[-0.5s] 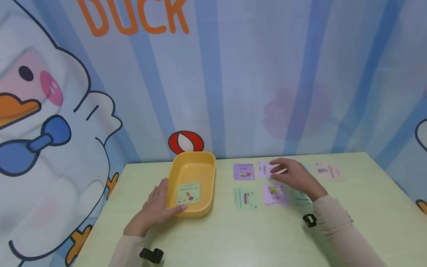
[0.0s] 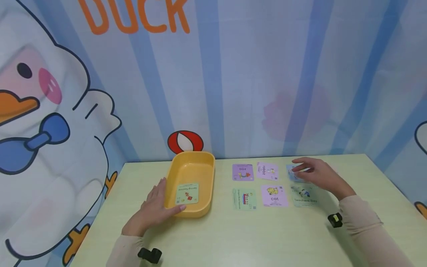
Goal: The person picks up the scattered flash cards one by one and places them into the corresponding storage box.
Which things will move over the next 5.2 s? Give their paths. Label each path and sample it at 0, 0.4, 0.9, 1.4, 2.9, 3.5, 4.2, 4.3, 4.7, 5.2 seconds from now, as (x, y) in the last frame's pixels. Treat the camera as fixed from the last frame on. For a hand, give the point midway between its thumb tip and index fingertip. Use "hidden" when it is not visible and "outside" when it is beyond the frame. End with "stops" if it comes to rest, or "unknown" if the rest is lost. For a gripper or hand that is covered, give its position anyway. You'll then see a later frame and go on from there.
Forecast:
right hand: (286, 165) (299, 160) (308, 158) (313, 160) (314, 166) (318, 167) stops

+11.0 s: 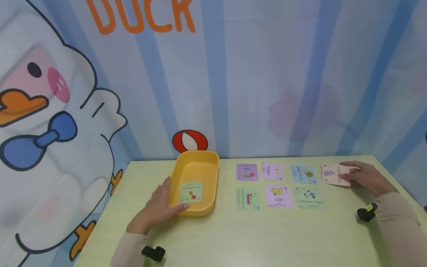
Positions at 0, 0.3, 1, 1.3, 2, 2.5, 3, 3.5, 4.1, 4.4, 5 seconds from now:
pink typhoon flash card: (336, 174) (336, 175) (333, 170) (330, 167) (320, 161) (312, 159) (304, 159) (299, 159) (289, 159) (283, 159) (272, 159)
right hand: (330, 167) (330, 166) (328, 163) (325, 159) (316, 153) (309, 152) (302, 152) (297, 151) (289, 152) (283, 151) (273, 151)

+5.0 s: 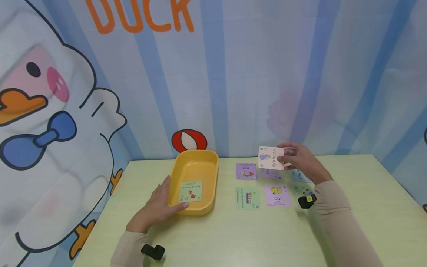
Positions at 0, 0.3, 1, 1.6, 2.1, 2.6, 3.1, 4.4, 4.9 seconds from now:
pink typhoon flash card: (271, 158) (266, 159) (250, 162) (236, 164) (221, 167) (210, 171) (201, 174) (195, 177) (194, 176)
right hand: (272, 151) (266, 152) (252, 154) (240, 157) (227, 160) (215, 163) (208, 167) (201, 169) (201, 168)

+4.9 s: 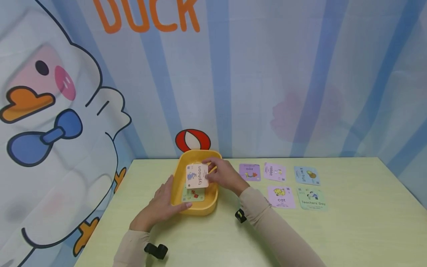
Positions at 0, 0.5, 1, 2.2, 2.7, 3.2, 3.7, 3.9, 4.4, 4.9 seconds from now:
pink typhoon flash card: (197, 176) (197, 177) (197, 178) (197, 189) stops
right hand: (204, 168) (203, 169) (203, 169) (203, 171) (205, 172) (214, 172) (233, 173) (244, 173) (272, 175) (292, 177)

